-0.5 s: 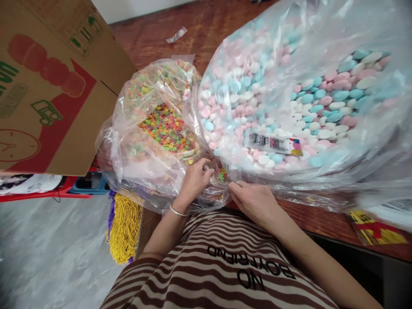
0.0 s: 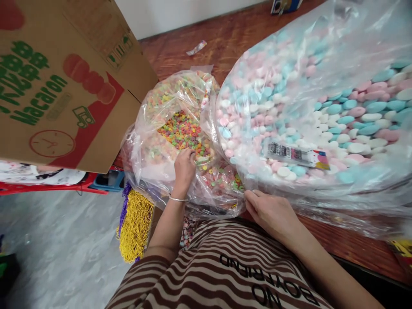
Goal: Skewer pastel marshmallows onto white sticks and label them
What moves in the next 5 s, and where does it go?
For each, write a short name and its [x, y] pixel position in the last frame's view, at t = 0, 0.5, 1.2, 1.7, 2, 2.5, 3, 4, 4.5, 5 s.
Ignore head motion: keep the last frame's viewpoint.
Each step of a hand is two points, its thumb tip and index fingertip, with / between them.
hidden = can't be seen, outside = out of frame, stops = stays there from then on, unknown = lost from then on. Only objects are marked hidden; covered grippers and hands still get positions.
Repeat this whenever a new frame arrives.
left hand: [195, 155]/[199, 154] [202, 149]/[203, 151] [189, 138]/[188, 136] [186, 132]/[183, 134] [200, 145]/[199, 147] [240, 182]/[243, 186] [206, 168]/[208, 168] [203, 186]/[205, 183] [234, 184]/[234, 180] [186, 165]/[187, 167]
right hand: [249, 200]/[251, 204] [248, 199]/[250, 203] [247, 198]/[249, 203] [247, 198]/[248, 202] [247, 198]/[248, 202] [245, 200]/[244, 206] [245, 198]/[247, 206] [253, 193]/[256, 201] [245, 197]/[245, 203] [245, 195]/[244, 201]

